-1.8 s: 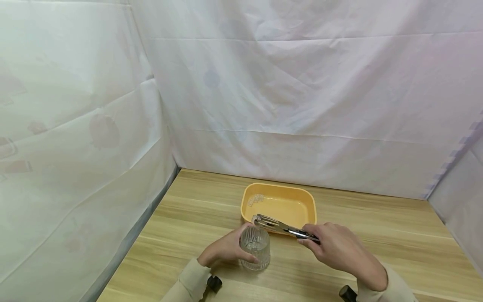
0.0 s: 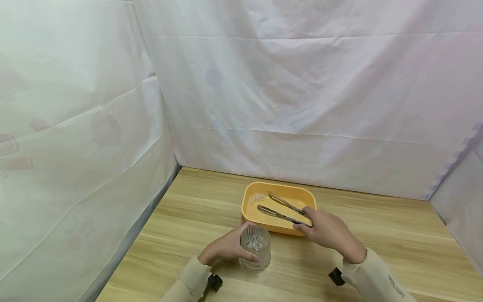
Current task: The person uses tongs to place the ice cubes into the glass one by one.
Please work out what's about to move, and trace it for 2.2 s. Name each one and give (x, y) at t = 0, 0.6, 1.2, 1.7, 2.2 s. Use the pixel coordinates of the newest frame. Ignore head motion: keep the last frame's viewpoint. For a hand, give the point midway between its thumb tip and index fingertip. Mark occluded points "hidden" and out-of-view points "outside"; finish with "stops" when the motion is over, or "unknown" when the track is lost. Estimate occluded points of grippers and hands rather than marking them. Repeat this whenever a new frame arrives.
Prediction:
metal tongs: (287, 211) (283, 205) (279, 202) (277, 203) (283, 209)
right hand: (301, 227) (292, 215) (285, 209) (284, 214) (290, 221)

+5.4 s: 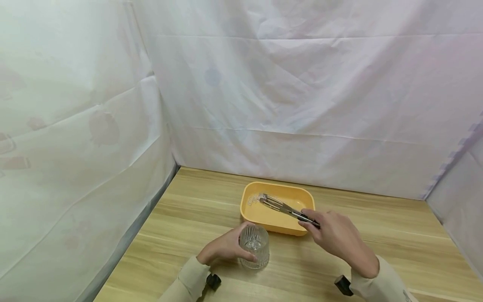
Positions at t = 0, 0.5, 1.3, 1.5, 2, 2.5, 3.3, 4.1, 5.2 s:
metal tongs: (290, 211) (288, 221) (285, 227) (285, 229) (286, 227) (287, 225) (284, 213) (280, 205) (272, 202)
clear ice cube: (263, 198) (258, 207) (252, 216) (249, 230) hidden hidden hidden hidden hidden
right hand: (301, 227) (299, 235) (297, 237) (298, 239) (301, 243) (296, 240) (296, 223) (289, 214) (280, 213)

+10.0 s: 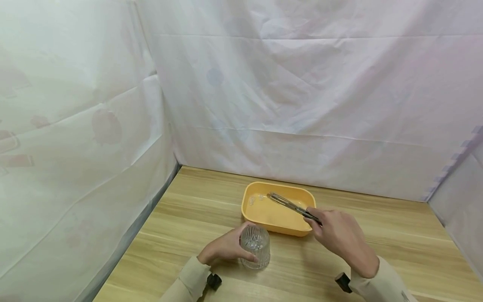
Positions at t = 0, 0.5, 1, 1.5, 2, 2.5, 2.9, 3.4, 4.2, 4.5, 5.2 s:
metal tongs: (294, 208) (291, 217) (286, 226) (287, 227) (288, 223) (287, 215) (287, 208) (285, 201) (279, 202) (278, 202) (279, 206)
clear ice cube: (269, 195) (262, 203) (255, 213) hidden hidden hidden hidden hidden hidden hidden hidden
right hand: (310, 224) (306, 234) (302, 242) (300, 241) (299, 234) (300, 227) (298, 220) (295, 213) (285, 210) (283, 213) (287, 217)

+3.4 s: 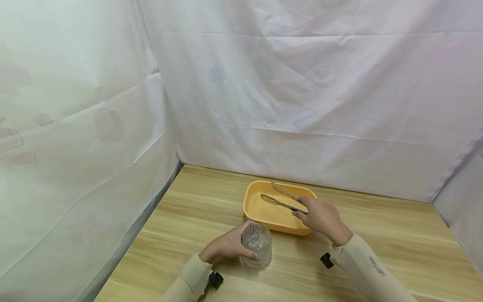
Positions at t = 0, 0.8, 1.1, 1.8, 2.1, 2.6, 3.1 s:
metal tongs: (288, 200) (281, 201) (280, 202) (282, 206) (284, 209) stops
right hand: (297, 213) (287, 210) (286, 212) (289, 217) (293, 221) stops

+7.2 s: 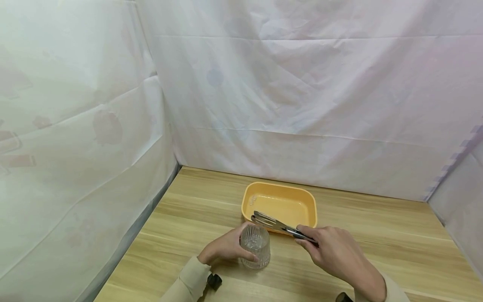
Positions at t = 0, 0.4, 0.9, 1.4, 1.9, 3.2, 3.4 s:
metal tongs: (285, 229) (285, 226) (286, 216) (282, 206) (275, 205) (268, 205) (269, 206)
right hand: (300, 246) (301, 244) (297, 228) (292, 215) (282, 215) stops

